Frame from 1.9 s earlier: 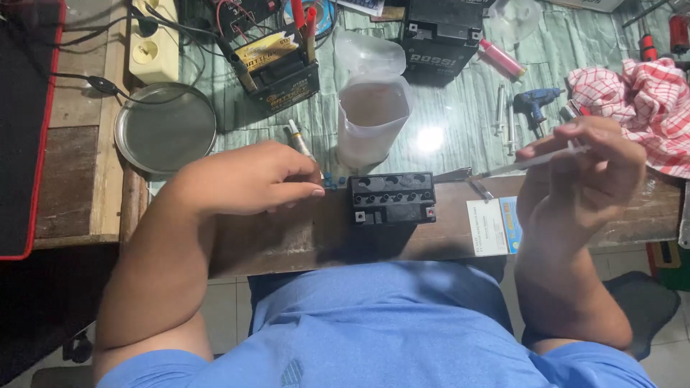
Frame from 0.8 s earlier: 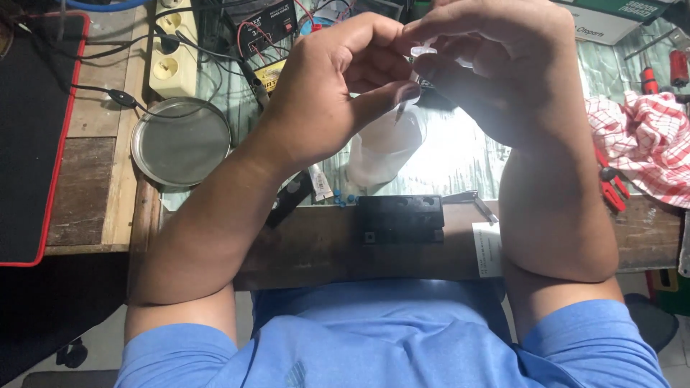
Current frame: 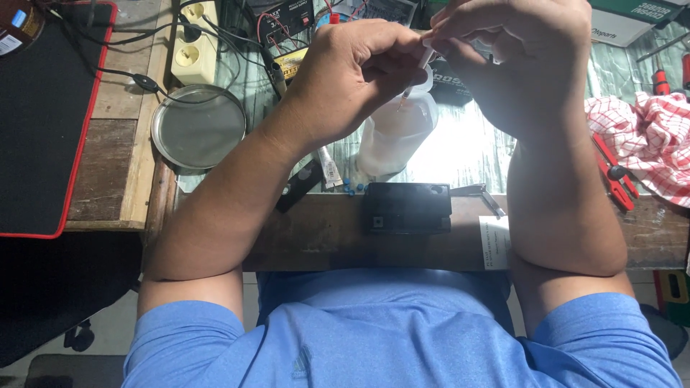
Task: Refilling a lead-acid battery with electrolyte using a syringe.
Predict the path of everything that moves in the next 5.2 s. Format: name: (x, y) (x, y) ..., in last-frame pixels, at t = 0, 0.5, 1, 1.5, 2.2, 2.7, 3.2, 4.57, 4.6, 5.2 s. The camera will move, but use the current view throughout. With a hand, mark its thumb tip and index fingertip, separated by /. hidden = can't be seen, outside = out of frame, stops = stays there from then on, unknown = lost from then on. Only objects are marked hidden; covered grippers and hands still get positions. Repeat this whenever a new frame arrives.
thin clear plastic syringe: (422, 65) (426, 63) (426, 66) (425, 64) (426, 59) (427, 60) (425, 58) (433, 65) (433, 65) (435, 71)
left hand: (428, 71)/(435, 58) (427, 81)/(417, 81) (430, 85)/(423, 77) (427, 84)/(415, 84) (426, 80)/(430, 59) (426, 76)/(423, 78) (425, 77)/(425, 71) (437, 74)/(391, 67) (436, 74)/(391, 67) (432, 87)/(411, 64)
right hand: (424, 34)/(447, 44) (445, 15)/(456, 28) (445, 25)/(482, 13) (445, 17)/(451, 30) (440, 10)/(418, 32) (447, 12)/(424, 33) (445, 11)/(425, 38) outside/(437, 47) outside/(438, 47) (487, 10)/(440, 42)

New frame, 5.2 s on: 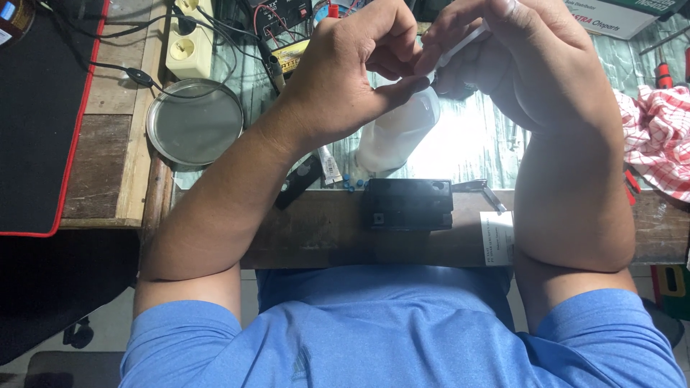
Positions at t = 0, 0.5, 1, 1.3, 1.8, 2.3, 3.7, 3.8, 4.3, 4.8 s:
thin clear plastic syringe: (438, 65) (440, 66) (457, 64) (464, 59) (498, 56) (591, 160) (527, 213) (527, 212) (511, 213) (499, 214)
left hand: (434, 82)/(413, 58) (438, 84)/(401, 59) (432, 84)/(405, 50) (419, 58)/(389, 44) (432, 91)/(391, 91) (398, 205)/(370, 176) (373, 244)/(379, 173) (374, 240)/(378, 175) (372, 235)/(380, 176) (371, 235)/(379, 174)
right hand: (492, 1)/(443, 35) (486, 19)/(440, 34) (527, 15)/(468, 21) (543, 9)/(483, 14) (595, 8)/(517, 12) (648, 160)/(619, 199) (602, 225)/(555, 199) (604, 225)/(556, 196) (573, 227)/(534, 192) (552, 234)/(528, 176)

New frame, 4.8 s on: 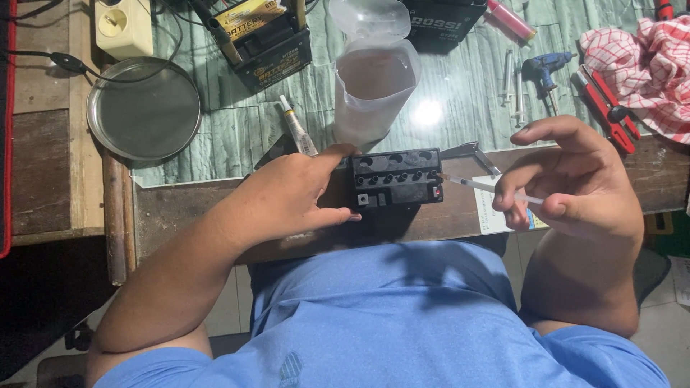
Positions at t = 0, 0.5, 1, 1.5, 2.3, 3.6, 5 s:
thin clear plastic syringe: (491, 189) (485, 188) (481, 187) (585, 107) outside outside (397, 8)
left hand: (354, 221)/(356, 153) (353, 220)/(356, 155) (353, 220)/(358, 152) (323, 203)/(292, 214) outside (428, 13)/outside (396, 11)/(378, 3)
right hand: (550, 207)/(521, 141) (527, 201)/(521, 143) (520, 219)/(520, 203) (643, 138)/(654, 117) outside outside outside

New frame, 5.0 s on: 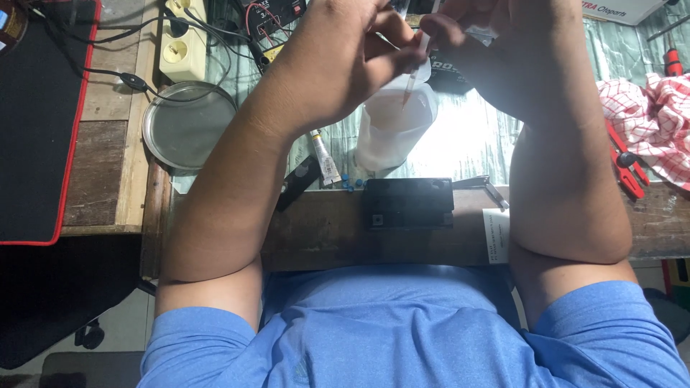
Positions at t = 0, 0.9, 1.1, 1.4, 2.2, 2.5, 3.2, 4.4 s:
thin clear plastic syringe: (418, 56) (415, 57) (416, 58) (417, 54) (494, 32) (549, 119) (508, 185) (492, 191)
left hand: (417, 59)/(403, 52) (421, 37)/(405, 50) (418, 39)/(402, 48) (413, 39)/(403, 48) (429, 197)/(424, 170) (412, 241)/(419, 191) (401, 237)/(420, 183) (402, 238)/(421, 183)
right hand: (429, 21)/(443, 4) (427, 26)/(445, 27) (427, 29)/(447, 25) (418, 41)/(448, 16) outside (568, 105)/(675, 53) (507, 187)/(570, 173) (500, 188)/(534, 183)

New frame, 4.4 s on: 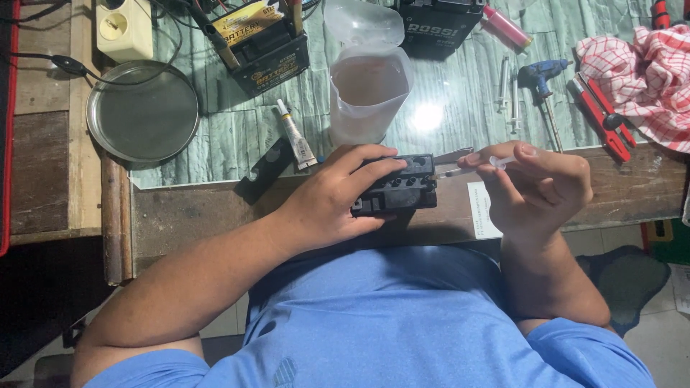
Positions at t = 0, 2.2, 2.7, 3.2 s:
thin clear plastic syringe: (477, 167) outside (387, 5) (395, 6)
left hand: (384, 222)/(401, 163) (396, 5)/outside (380, 23)/(389, 6) (377, 30)/(370, 20)

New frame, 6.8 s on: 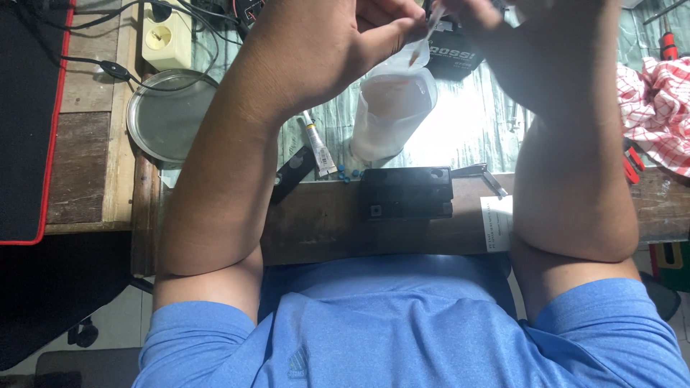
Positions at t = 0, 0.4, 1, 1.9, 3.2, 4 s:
thin clear plastic syringe: hidden (566, 20) (530, 156) (518, 175) (490, 183) (502, 178)
left hand: (424, 23)/(418, 15) (404, 15)/(343, 41) (402, 185)/(359, 186) (375, 185)/(332, 201) stops

